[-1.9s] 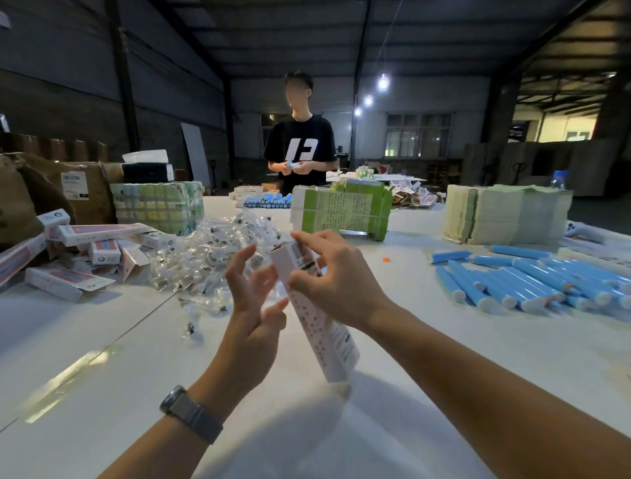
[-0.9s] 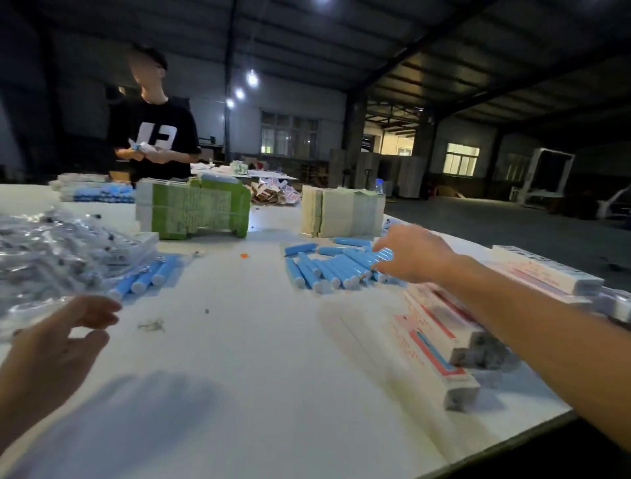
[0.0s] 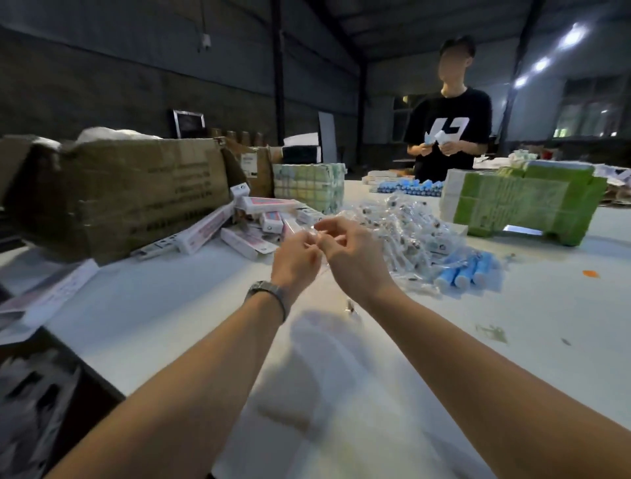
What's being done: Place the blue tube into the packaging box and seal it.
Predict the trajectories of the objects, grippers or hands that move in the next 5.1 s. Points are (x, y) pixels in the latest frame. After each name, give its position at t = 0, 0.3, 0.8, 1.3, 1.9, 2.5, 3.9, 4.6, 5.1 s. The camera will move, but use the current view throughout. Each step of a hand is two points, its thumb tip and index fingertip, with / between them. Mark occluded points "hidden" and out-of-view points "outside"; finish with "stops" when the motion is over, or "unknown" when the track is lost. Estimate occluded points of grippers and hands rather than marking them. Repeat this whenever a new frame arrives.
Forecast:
white and pink packaging box: (246, 243) (243, 239) (274, 214) (476, 285) (459, 293) (461, 287) (414, 288) (380, 274) (461, 296)
left hand: (323, 242)/(326, 248) (273, 257)/(265, 239) (324, 200)/(309, 223) (472, 181)/(482, 230) (483, 275)/(454, 270) (471, 271)/(456, 267) (429, 254)/(415, 244) (402, 238)/(379, 237) (483, 278)/(448, 260)
right hand: (319, 233)/(312, 225) (315, 248)/(310, 241) (336, 247)/(336, 229) (438, 283)/(463, 233) (489, 280)/(477, 277) (504, 297)/(513, 286) (428, 214)/(425, 220) (403, 272)/(385, 251) (481, 175)/(520, 123)

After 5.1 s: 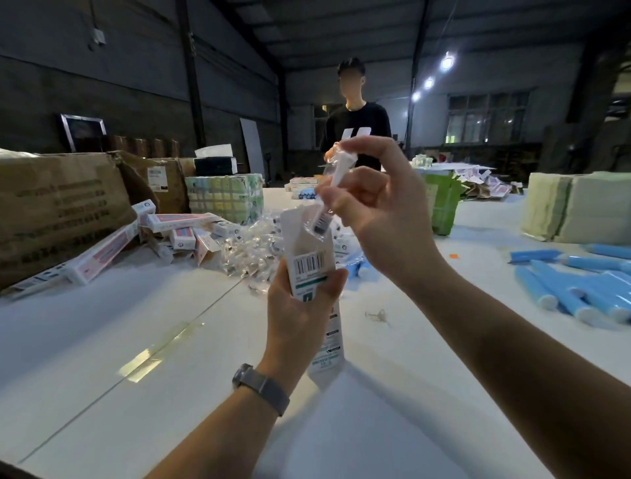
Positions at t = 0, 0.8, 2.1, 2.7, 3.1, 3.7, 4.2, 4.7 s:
white and pink packaging box: (315, 291) (322, 297) (339, 312) (343, 317) (343, 319) (344, 317) (348, 318) (344, 321)
left hand: (341, 273)/(323, 261) (309, 253)/(325, 250) (329, 261)/(328, 244) (334, 265)/(326, 246) (336, 267)/(322, 232) (341, 273)/(332, 235) (348, 275)/(344, 243) (333, 268)/(332, 256)
right hand: (321, 194)/(338, 155) (317, 239)/(321, 249) (339, 252)/(352, 187) (330, 251)/(323, 239) (328, 253)/(329, 245) (337, 244)/(338, 246) (346, 244)/(360, 253) (345, 255)/(333, 250)

